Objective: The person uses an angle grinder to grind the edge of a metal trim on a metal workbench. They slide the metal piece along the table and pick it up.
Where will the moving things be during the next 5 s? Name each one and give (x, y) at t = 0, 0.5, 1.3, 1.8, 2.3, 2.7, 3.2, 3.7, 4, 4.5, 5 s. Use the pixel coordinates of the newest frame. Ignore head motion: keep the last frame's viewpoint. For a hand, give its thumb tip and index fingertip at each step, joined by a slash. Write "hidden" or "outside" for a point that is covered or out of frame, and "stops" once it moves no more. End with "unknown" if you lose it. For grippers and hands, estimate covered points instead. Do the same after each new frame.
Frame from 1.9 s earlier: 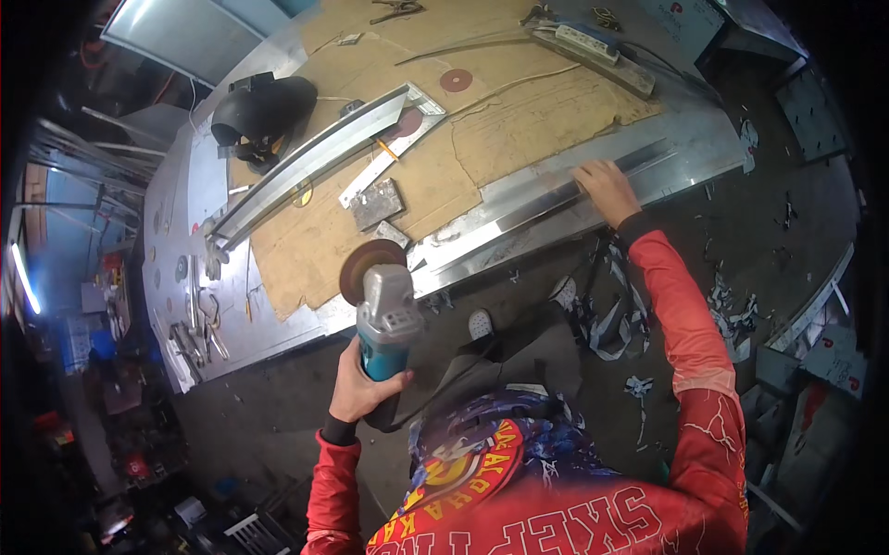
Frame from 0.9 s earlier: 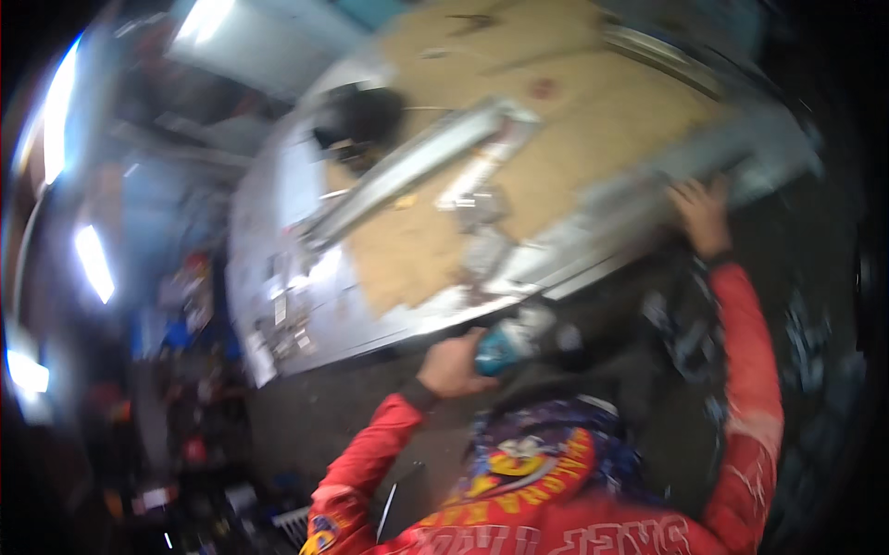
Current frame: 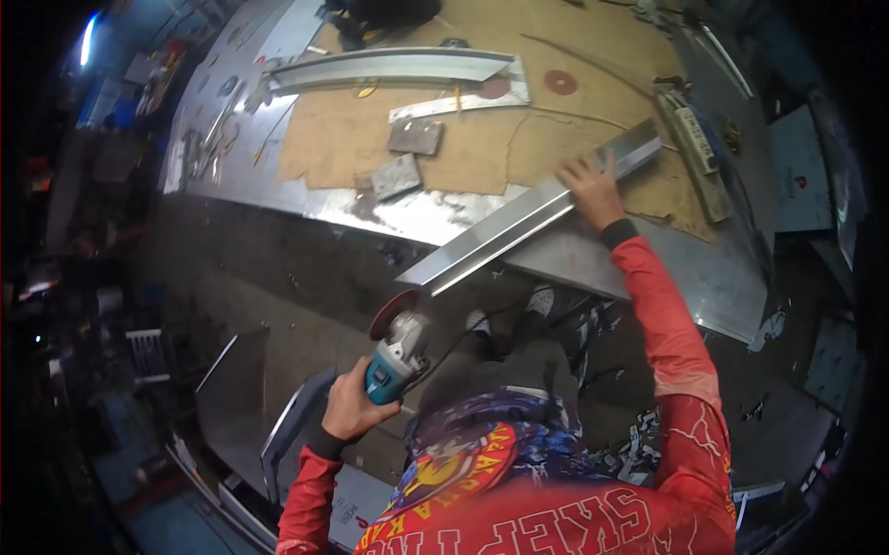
teal angle grinder: (397, 350) (408, 354) (414, 342) (420, 333) (413, 336) (420, 334) (426, 327) (409, 333) (427, 325) (410, 336) (419, 333)
left hand: (397, 402)/(378, 364) (397, 396)/(387, 358) (395, 378)/(393, 339) (403, 371)/(404, 327) (395, 376)/(393, 332) (408, 369)/(402, 327) (413, 364)/(412, 314) (398, 373)/(391, 332) (413, 362)/(405, 318) (399, 373)/(391, 334) (404, 368)/(399, 327)
right hand: (571, 187)/(557, 176) (594, 194)/(578, 174) (587, 189)/(573, 174) (583, 186)/(570, 175) (582, 189)/(571, 178) (581, 188)/(569, 178) (580, 186)/(572, 179) (578, 181)/(571, 177) (579, 185)/(570, 178) stops

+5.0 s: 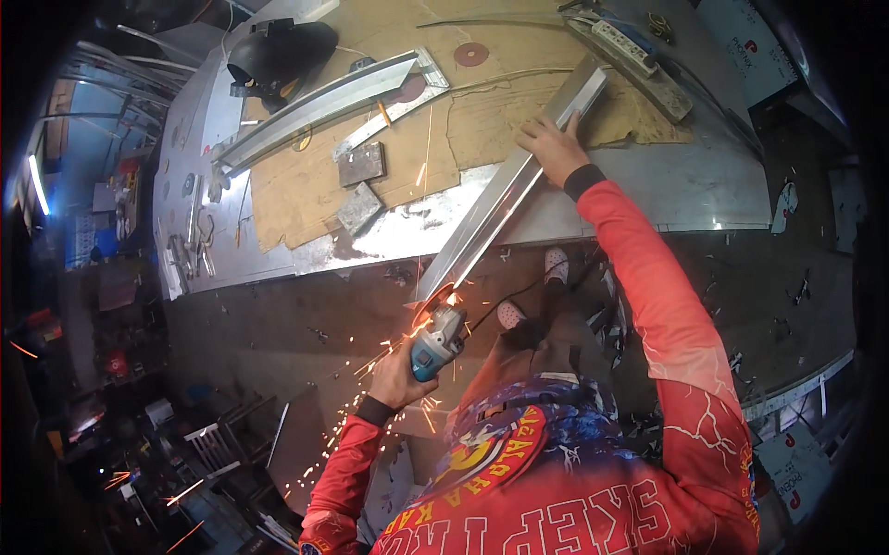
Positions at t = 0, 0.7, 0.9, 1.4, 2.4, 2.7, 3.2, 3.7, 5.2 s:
teal angle grinder: (438, 340) (441, 338) (445, 327) (445, 335) (449, 330) (449, 325) (448, 323) (448, 319) (454, 299)
left hand: (435, 378)/(418, 341) (440, 377)/(420, 340) (444, 370)/(422, 330) (445, 373)/(428, 331) (449, 369)/(427, 331) (447, 363)/(425, 324) (447, 362)/(427, 325) (444, 360)/(425, 322) (452, 343)/(427, 290)

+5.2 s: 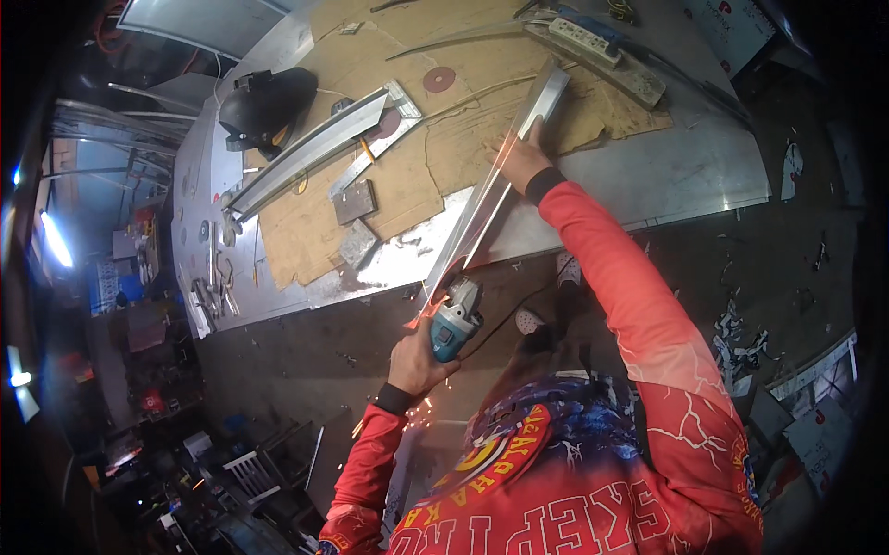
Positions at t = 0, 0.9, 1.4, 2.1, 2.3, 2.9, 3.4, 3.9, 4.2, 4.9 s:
teal angle grinder: (454, 319) (452, 317) (453, 311) (449, 313) (437, 320) (422, 345) (434, 361) (461, 352) (470, 340) (469, 342)
long folded metal trim: (490, 191) (490, 191) (488, 190) (494, 193) (494, 189) (513, 195) (510, 200) (505, 215) (511, 211) (510, 208)
left hand: (456, 361)/(428, 313) (455, 358)/(433, 316) (460, 353)/(432, 294) (454, 359)/(425, 309) (442, 364)/(417, 319) (433, 391)/(409, 352) (441, 402)/(416, 364) (457, 394)/(437, 355) (470, 383)/(446, 339) (472, 381)/(449, 346)
right hand: (505, 161)/(493, 155) (500, 163)/(494, 160) (499, 162)/(493, 162) (500, 164)/(496, 164) (491, 173)/(490, 172) (530, 153)/(526, 153) (538, 148)/(527, 135) (549, 138)/(538, 129) stops

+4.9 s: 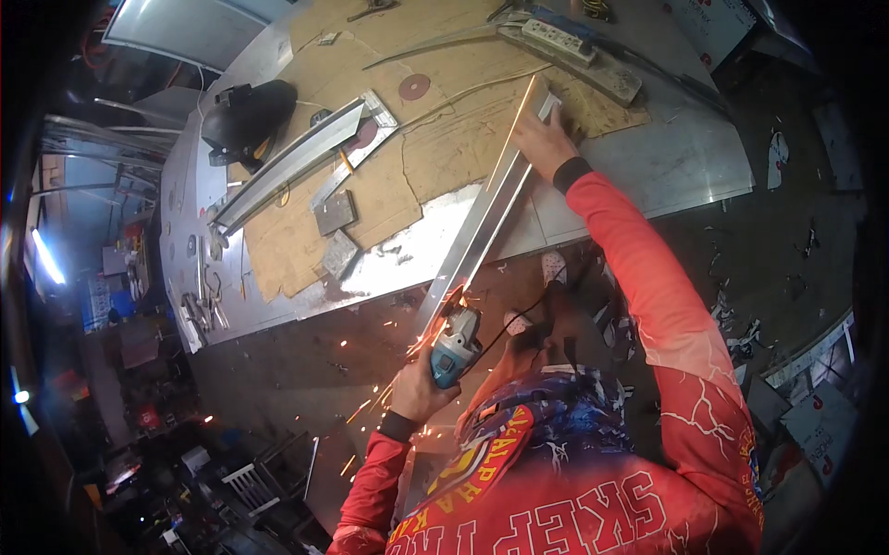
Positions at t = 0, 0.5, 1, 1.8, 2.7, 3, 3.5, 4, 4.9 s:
teal angle grinder: (453, 347) (452, 341) (452, 336) (455, 340) (466, 318) (480, 290) (458, 324) (456, 331) (482, 281)
left hand: (458, 386)/(434, 352) (459, 378)/(433, 342) (457, 374)/(431, 330) (457, 380)/(432, 346) (469, 361)/(442, 308) (487, 333)/(455, 288) (463, 366)/(438, 316) (460, 373)/(437, 329) (486, 326)/(454, 278)

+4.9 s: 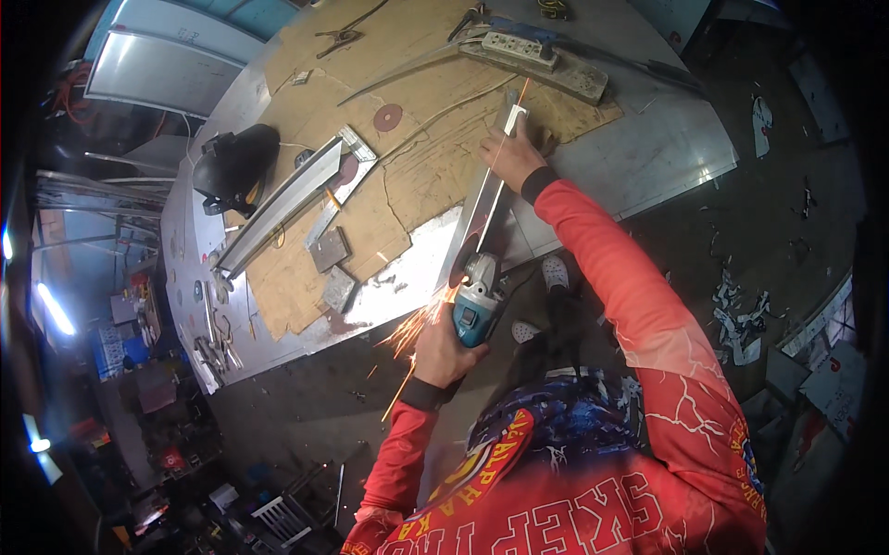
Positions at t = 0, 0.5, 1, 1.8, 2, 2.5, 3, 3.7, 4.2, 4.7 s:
teal angle grinder: (475, 300) (457, 344) (461, 343) (484, 275) (473, 301) (456, 346) (461, 340) (471, 317) (463, 336) (471, 322)
left hand: (485, 343)/(448, 300) (465, 385)/(439, 344) (471, 383)/(441, 337) (492, 324)/(459, 284) (483, 347)/(446, 294) (462, 384)/(437, 349) (469, 379)/(445, 341) (482, 360)/(452, 325) (477, 373)/(441, 337) (481, 363)/(447, 312)

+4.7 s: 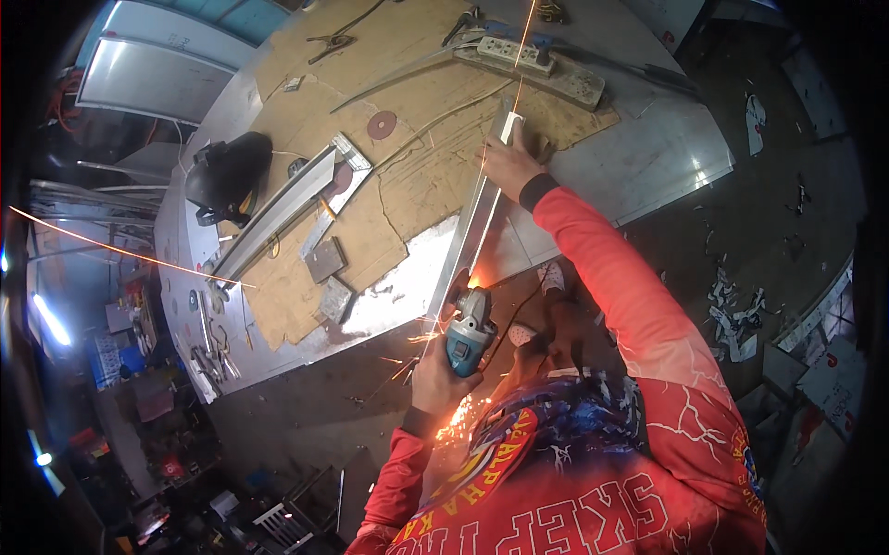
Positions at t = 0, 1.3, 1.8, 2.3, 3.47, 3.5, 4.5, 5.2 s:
teal angle grinder: (469, 332) (475, 316) (473, 317) (478, 305) (474, 306) (474, 307) (482, 292) (484, 283)
left hand: (480, 372)/(445, 322) (483, 362)/(453, 325) (483, 360)/(451, 324) (490, 351)/(456, 312) (489, 350)/(456, 313) (488, 352)/(456, 316) (495, 337)/(463, 303) (495, 328)/(464, 292)

